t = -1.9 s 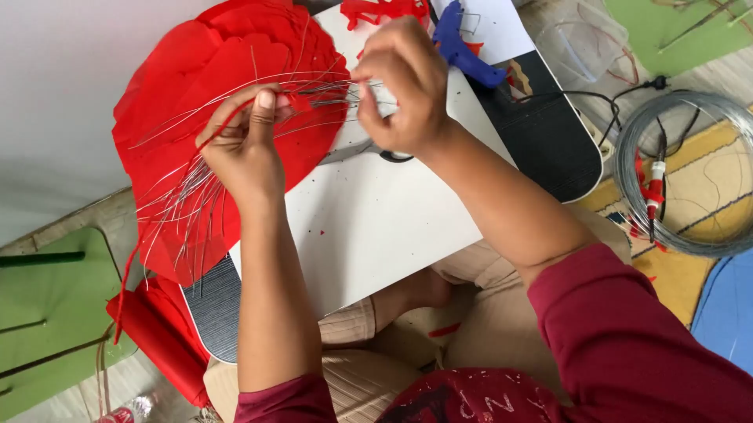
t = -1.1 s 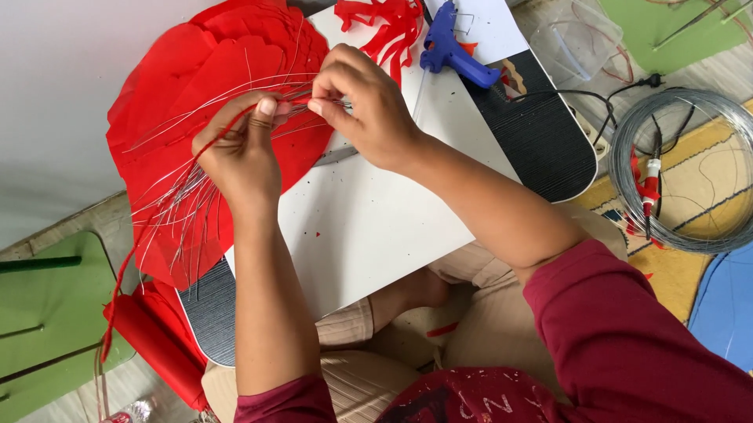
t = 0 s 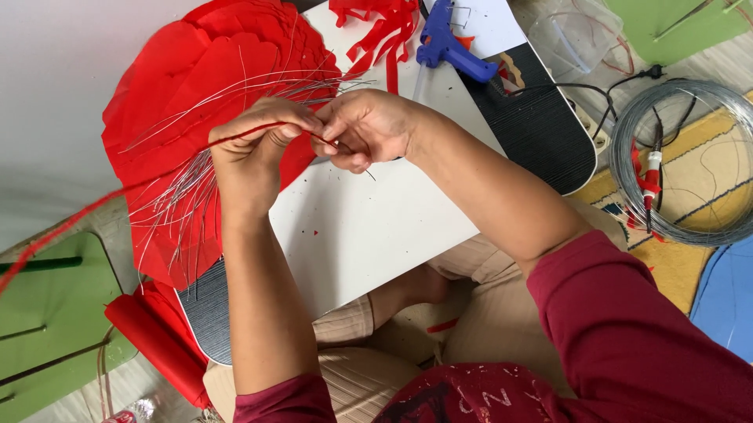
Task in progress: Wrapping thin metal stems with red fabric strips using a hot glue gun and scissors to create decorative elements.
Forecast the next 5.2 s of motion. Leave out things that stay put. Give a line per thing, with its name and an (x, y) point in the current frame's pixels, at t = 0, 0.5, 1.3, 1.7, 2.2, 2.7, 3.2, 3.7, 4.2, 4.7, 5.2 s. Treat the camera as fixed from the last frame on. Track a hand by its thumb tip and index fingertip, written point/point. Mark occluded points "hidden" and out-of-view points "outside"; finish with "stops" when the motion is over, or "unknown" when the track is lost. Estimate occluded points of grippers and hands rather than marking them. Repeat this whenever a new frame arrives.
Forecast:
red-wrapped wire stem: (188, 160) (175, 146) (164, 111) (171, 84) (167, 103) (212, 98) (218, 80) (218, 73) (196, 109) (166, 124) (205, 97)
left hand: (305, 118)/(315, 124) (297, 118)/(305, 127) (275, 96)/(287, 108) (278, 93)/(292, 109) (270, 96)/(281, 106) (249, 89)/(270, 92) (241, 88)/(241, 99) (255, 95)/(239, 80) (228, 85)/(221, 67) (131, 104)/(152, 72) (257, 102)/(255, 104)
right hand: (325, 137)/(325, 135) (316, 135)/(311, 132) (308, 125)/(313, 117) (324, 101)/(324, 114) (305, 110)/(315, 116) (321, 77)/(329, 91) (296, 124)/(299, 129) (304, 107)/(311, 111) (310, 91)/(319, 98) (299, 153)/(307, 156) (305, 98)/(313, 103)

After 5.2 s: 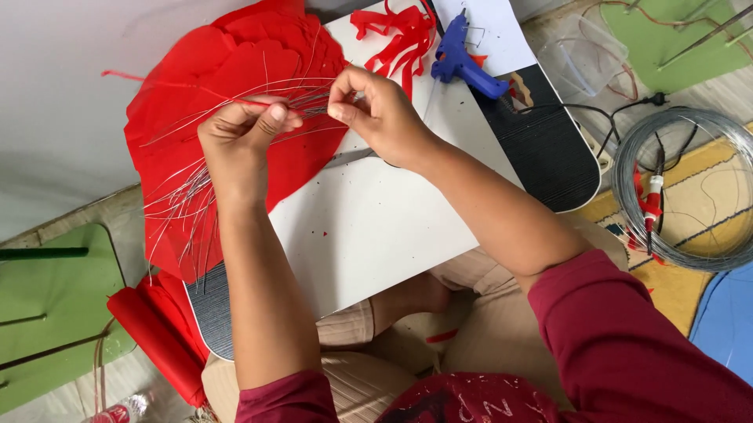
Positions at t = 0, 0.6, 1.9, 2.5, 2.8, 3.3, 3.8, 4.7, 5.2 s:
red-wrapped wire stem: (235, 100) (243, 98) (217, 144) (225, 143) (221, 172) (242, 173) (228, 170) (209, 160) (206, 161)
left hand: (283, 107)/(281, 109) (329, 109)/(310, 89) (322, 104)/(295, 71) (312, 106)/(303, 75) (312, 114)/(311, 107) (312, 114)/(315, 105) (304, 111)/(301, 100) (310, 123)/(304, 108) (277, 107)/(272, 96)
right hand: (330, 106)/(336, 111) (352, 77)/(349, 89) (356, 79)/(347, 84) (339, 107)/(336, 117) (337, 111)/(330, 117) (339, 101)/(330, 107) (320, 110)/(321, 103) (330, 108)/(333, 134) (438, 22)/(440, 26)

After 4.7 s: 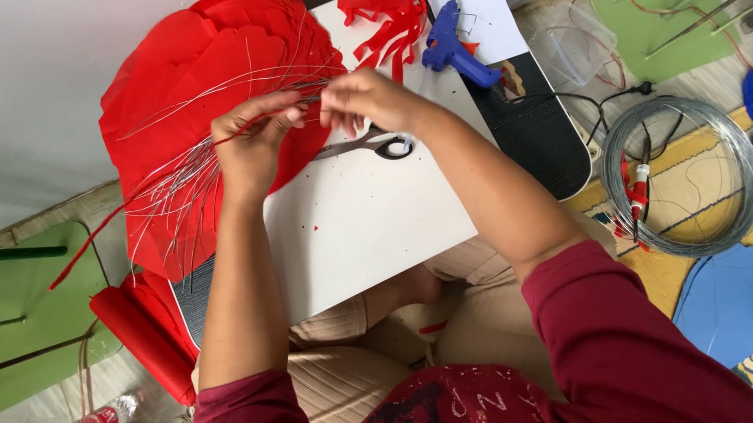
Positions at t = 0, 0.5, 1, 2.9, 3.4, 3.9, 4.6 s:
pile of red fabric strips: (386, 28) (386, 28) (386, 28) (386, 26) (426, 22) (398, 34) (390, 41)
left hand: (301, 112)/(295, 96) (266, 95)/(260, 84) (254, 90)/(250, 81) stops
right hand: (322, 96)/(326, 124) (432, 6)/(435, 11) (472, 39)/(477, 18) (416, 32)/(412, 34) outside outside (370, 60)/(396, 52)

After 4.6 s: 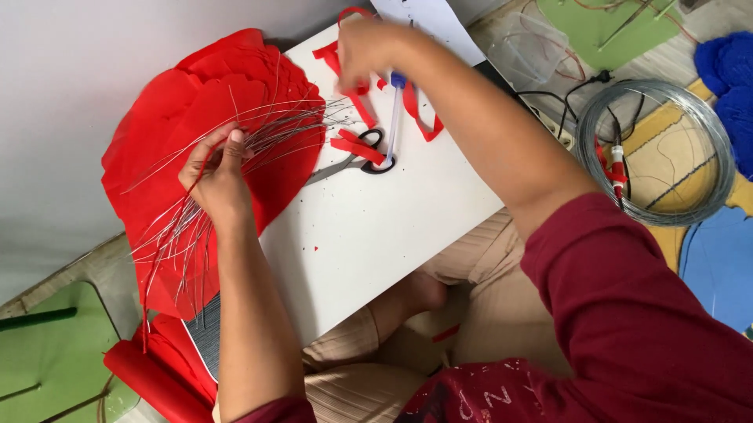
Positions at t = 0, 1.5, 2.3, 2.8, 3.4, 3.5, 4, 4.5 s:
red-wrapped wire stem: (187, 197) (183, 199) (192, 204) (204, 218) (236, 229) (236, 228) (245, 227) (240, 235)
blue hot glue gun: (400, 78) hidden (454, 12) (401, 15) (329, 77) (329, 79) (328, 87) (327, 78)
pile of red fabric strips: (351, 73) (344, 52) (346, 41) stops
right hand: (338, 91)/(361, 81) (374, 62)/(362, 43) (451, 36)/(455, 9) (391, 44)/(376, 58) (334, 112)/(339, 118) (333, 114)/(338, 117) (331, 121)/(335, 122) (331, 115)/(335, 117)

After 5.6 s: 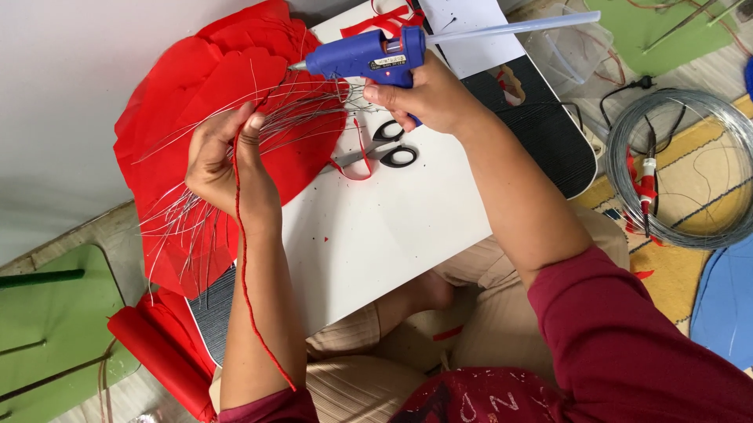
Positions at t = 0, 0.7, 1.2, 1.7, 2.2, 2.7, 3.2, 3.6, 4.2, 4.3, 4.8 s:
red-wrapped wire stem: (240, 223) (240, 222) (240, 220) (239, 220) (240, 221) (235, 221) (236, 220) (237, 218) (226, 216) (225, 218) (218, 218)
blue hot glue gun: (371, 56) (366, 67) (359, 79) (362, 74) (362, 74) (353, 96) (341, 112) (348, 103) (469, 42) (464, 58) (466, 71)
left hand: (256, 113)/(246, 108) (254, 113)/(243, 109) (255, 113)/(242, 109) (254, 112)/(243, 109) (256, 113)/(244, 109) (254, 113)/(242, 109) (254, 114)/(243, 110) (252, 113)/(242, 111) (245, 113)/(235, 113) (244, 112)/(234, 111) (239, 113)/(228, 110)
right hand: (364, 94)/(369, 93) (360, 102)/(363, 96) (354, 109)/(350, 82) (354, 107)/(356, 99) (352, 105)/(353, 86) (361, 105)/(379, 93) (362, 132)/(366, 106) (361, 118)/(372, 101) (486, 73)/(497, 29) (474, 87)/(493, 43) (346, 111)/(354, 113)

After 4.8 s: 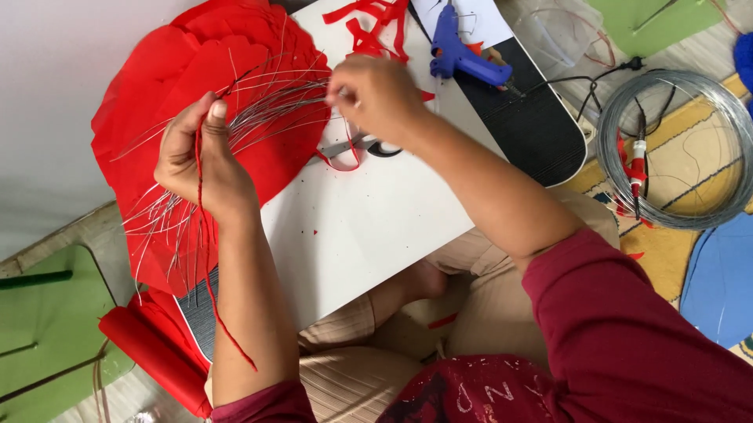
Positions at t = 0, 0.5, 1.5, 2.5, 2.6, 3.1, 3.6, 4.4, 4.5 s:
red-wrapped wire stem: (202, 211) (159, 151) (283, 104) (262, 98) (250, 96) (251, 97) (204, 103) (228, 99) (227, 98)
single red fabric strip: (351, 160) (360, 136) (328, 147) (325, 131) (324, 128) (321, 132) (290, 118) (313, 117) (316, 115)
left hand: (218, 102)/(207, 99) (247, 102)/(241, 103) (323, 134)/(311, 154) (309, 126)/(304, 142) (301, 119)/(295, 135) (299, 115)/(291, 118) (255, 101)/(254, 117) (296, 108)/(289, 117) (300, 110)/(293, 117)
right hand: (333, 98)/(340, 100) (333, 117)/(333, 119) (336, 145)/(340, 136) (327, 134)/(321, 130) (318, 135)/(315, 125) (330, 137)/(311, 130) (286, 141)/(314, 112) (283, 115)/(296, 95) (289, 114)/(299, 98)

